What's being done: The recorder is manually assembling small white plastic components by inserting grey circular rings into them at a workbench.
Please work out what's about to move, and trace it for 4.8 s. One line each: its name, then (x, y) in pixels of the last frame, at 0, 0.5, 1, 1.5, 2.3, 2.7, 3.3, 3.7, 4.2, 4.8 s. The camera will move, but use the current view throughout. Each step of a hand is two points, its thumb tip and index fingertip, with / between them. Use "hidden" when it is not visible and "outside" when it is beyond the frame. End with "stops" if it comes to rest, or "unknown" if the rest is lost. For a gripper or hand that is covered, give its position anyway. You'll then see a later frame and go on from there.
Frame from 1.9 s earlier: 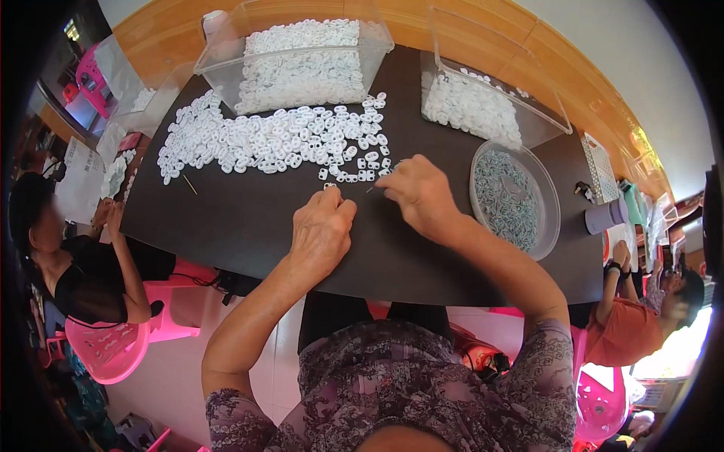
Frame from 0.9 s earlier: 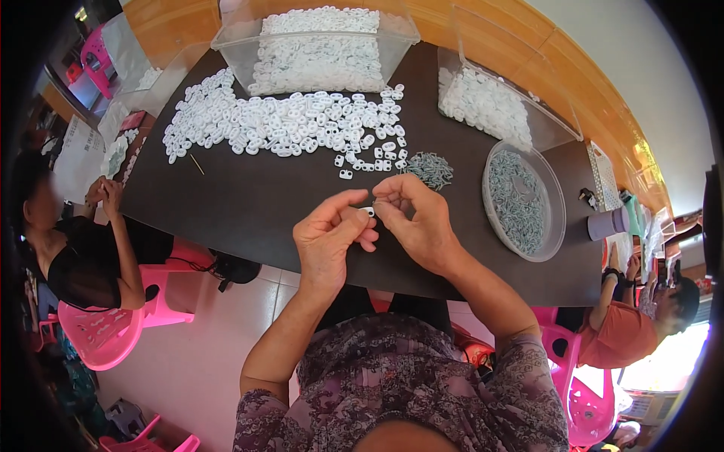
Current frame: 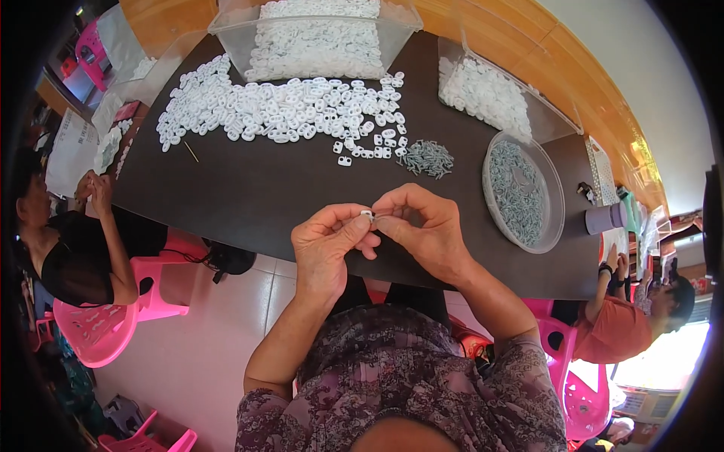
right hand: (381, 221)/(380, 211) (384, 222)/(383, 212) (385, 226)/(384, 217) (383, 227)/(384, 217) (379, 222)/(379, 213) (380, 221)/(381, 220) (385, 130)/(379, 120) (374, 130)/(373, 125) (389, 211)/(384, 200) (390, 221)/(382, 206)

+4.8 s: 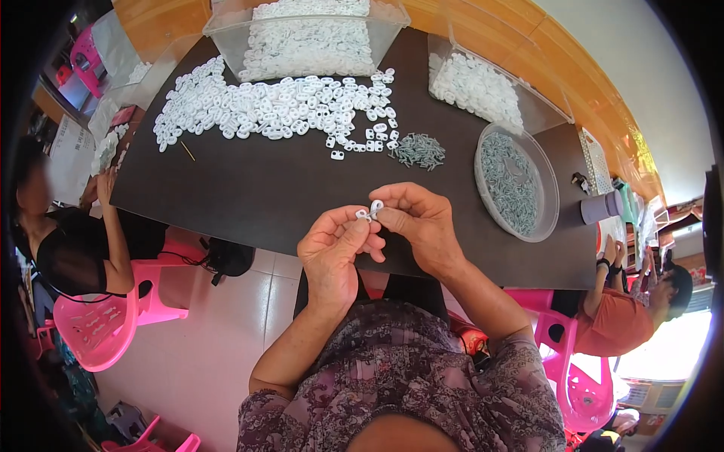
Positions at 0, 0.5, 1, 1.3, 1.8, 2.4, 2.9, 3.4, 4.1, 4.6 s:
white two-hole plastic base: (362, 215) (360, 218) (358, 219) (358, 220) (364, 223) (369, 227) (374, 229) (373, 230) (369, 232) (371, 237)
white oval plastic cap: (376, 208) (378, 208) (374, 210) (373, 213) (370, 217) (371, 221) (375, 224) (372, 225) (369, 229) (371, 234)
left hand: (359, 218)/(364, 211) (362, 221)/(359, 211) (359, 221)/(358, 213) (361, 223)/(360, 214) (366, 226)/(366, 211) (365, 227)/(363, 203) (364, 229)/(368, 212) (364, 229)/(363, 210) (359, 234)/(360, 218) (362, 242)/(363, 225)
right hand: (382, 212)/(373, 197) (386, 210)/(379, 198) (383, 211)/(376, 200) (382, 213)/(373, 203) (381, 219)/(375, 211) (382, 236)/(375, 214) (384, 241)/(381, 215) (375, 241)/(377, 215) (367, 241)/(377, 214) (365, 243)/(380, 221)

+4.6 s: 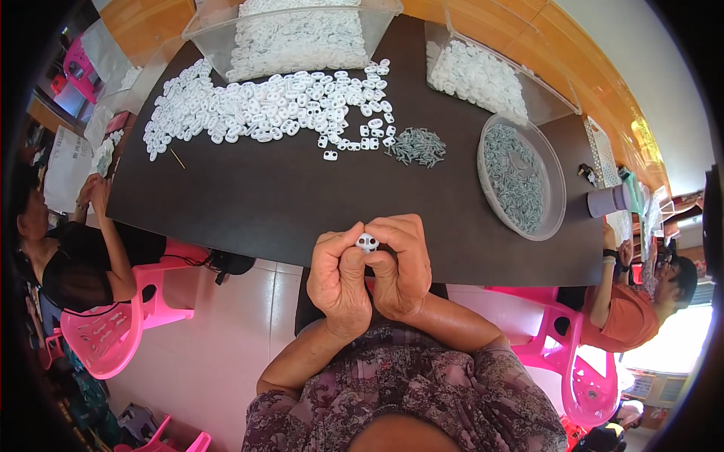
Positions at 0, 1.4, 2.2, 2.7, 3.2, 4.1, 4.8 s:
white two-hole plastic base: (330, 156) hidden (348, 200) (348, 202) (346, 202) (356, 227) (354, 229)
left hand: (356, 250)/(358, 231) (326, 165)/(321, 163) (345, 199)/(348, 196) (347, 200)/(348, 197) (345, 200)/(347, 197) (356, 226)/(360, 221) (355, 230)/(355, 225)
right hand: (361, 251)/(375, 227) (500, 44)/(502, 43) (399, 156)/(396, 155) (393, 160)/(396, 159) (397, 174)/(392, 171) (373, 226)/(374, 206) (369, 229)/(370, 212)

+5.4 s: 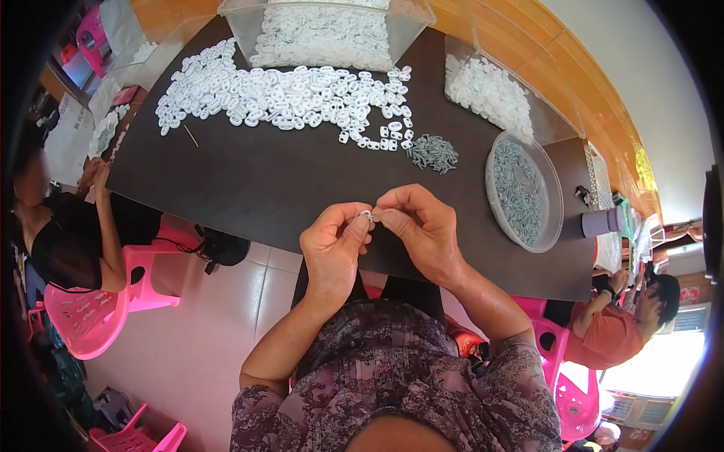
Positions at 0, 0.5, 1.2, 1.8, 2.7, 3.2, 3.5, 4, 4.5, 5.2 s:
white two-hole plastic base: (366, 215) (368, 211) (358, 198) (357, 197) (357, 193) (355, 191) (359, 203) (366, 216) (365, 215) (371, 214)
small grey ring: (374, 218) (372, 209) (368, 198) (367, 197) (365, 192) (363, 189) (367, 201) (373, 211) hidden hidden
white oval plastic cap: hidden hidden hidden (376, 123) (390, 155) (384, 176) (380, 194) (379, 201) (373, 205) (371, 208)
white two-hole plastic base: hidden hidden hidden hidden (380, 161) (362, 171) stops
left hand: (367, 215)/(370, 213) (368, 211)/(373, 208) (359, 199)/(361, 191) (357, 199)/(360, 191) (356, 193)/(360, 188) (353, 191)/(358, 186) (359, 204)/(361, 192) (368, 216)/(367, 204) (367, 218)/(365, 202) (365, 214)/(362, 195)
right hand: (384, 213)/(385, 205) (380, 208)/(383, 208) (369, 113)/(364, 104) (386, 131)/(384, 122) (398, 154)/(392, 149) (389, 178)/(385, 174) (387, 193)/(378, 186) (388, 199)/(380, 189) (385, 205)/(380, 199) (378, 230)/(376, 204)

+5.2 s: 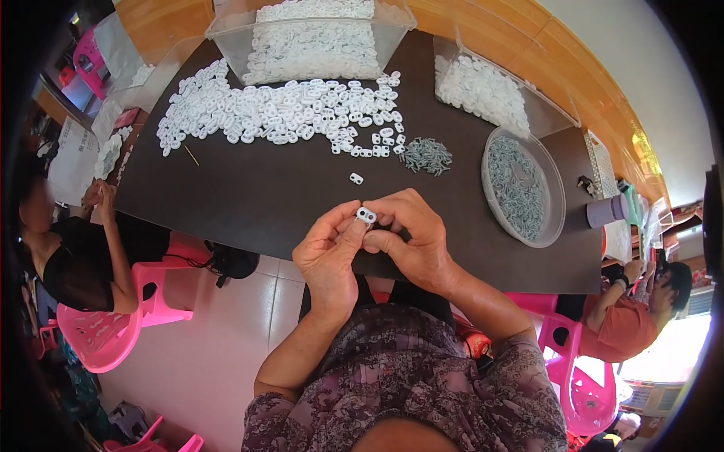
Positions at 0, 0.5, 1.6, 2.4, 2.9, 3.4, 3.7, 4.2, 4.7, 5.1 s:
white two-hole plastic base: (365, 220) (371, 225) (362, 234) (365, 246) (441, 152) hidden hidden hidden hidden hidden
white oval plastic cap: (365, 215) (371, 220) (362, 229) (365, 243) (441, 150) hidden hidden hidden hidden hidden
white two-hole plastic base: (356, 179) (356, 179) (356, 179) (356, 179) (356, 179) (356, 186) (356, 191) (355, 200) (354, 199) (350, 203)
small grey ring: hidden hidden hidden hidden hidden hidden hidden (390, 160) (384, 176) (378, 192)
left hand: (360, 220)/(356, 202) (361, 225)/(362, 208) (349, 236)/(351, 222) (354, 248)/(360, 237) (344, 189)/(352, 175) (347, 185)/(356, 182) (350, 193)/(356, 188) (354, 205)/(351, 199) (352, 204)/(349, 198) (349, 202)/(351, 198)
right hand: (373, 235)/(370, 210) (379, 233)/(377, 209) (361, 245)/(368, 215) (361, 254)/(372, 232) (447, 158)/(448, 148) (507, 64)/(510, 61) (426, 140)/(423, 137) (409, 157)/(406, 153) (387, 162)/(392, 162) (386, 195)/(391, 189)

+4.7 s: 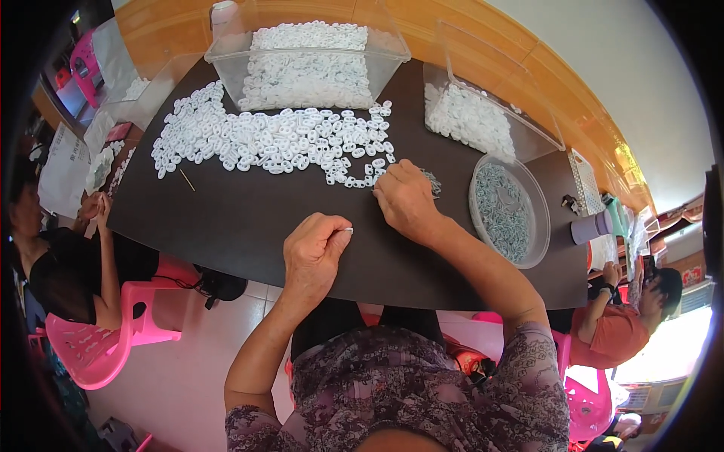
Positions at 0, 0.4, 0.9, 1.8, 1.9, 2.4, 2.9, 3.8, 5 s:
white two-hole plastic base: (348, 229) (345, 234) (362, 252) (361, 260) (361, 261) (359, 260) (359, 257) (342, 230) (350, 238)
small grey ring: (376, 206) (371, 222) (370, 255) (369, 262) (368, 263) (366, 262) (360, 251) (351, 231) (358, 235)
left hand: (346, 233)/(344, 228) (344, 232)/(345, 229) (364, 252)/(364, 248) (360, 260)/(363, 255) (359, 261)/(362, 254) (359, 261)/(362, 256) (360, 259)/(360, 258) (341, 230)/(343, 227) (351, 239)/(352, 229)
right hand: (379, 191)/(384, 192) (379, 225)/(384, 219) (378, 257)/(377, 248) (374, 264)/(377, 254) (373, 264)/(375, 253) (371, 262)/(374, 254) (368, 257)/(369, 252) (351, 157)/(347, 150) (375, 227)/(366, 218)

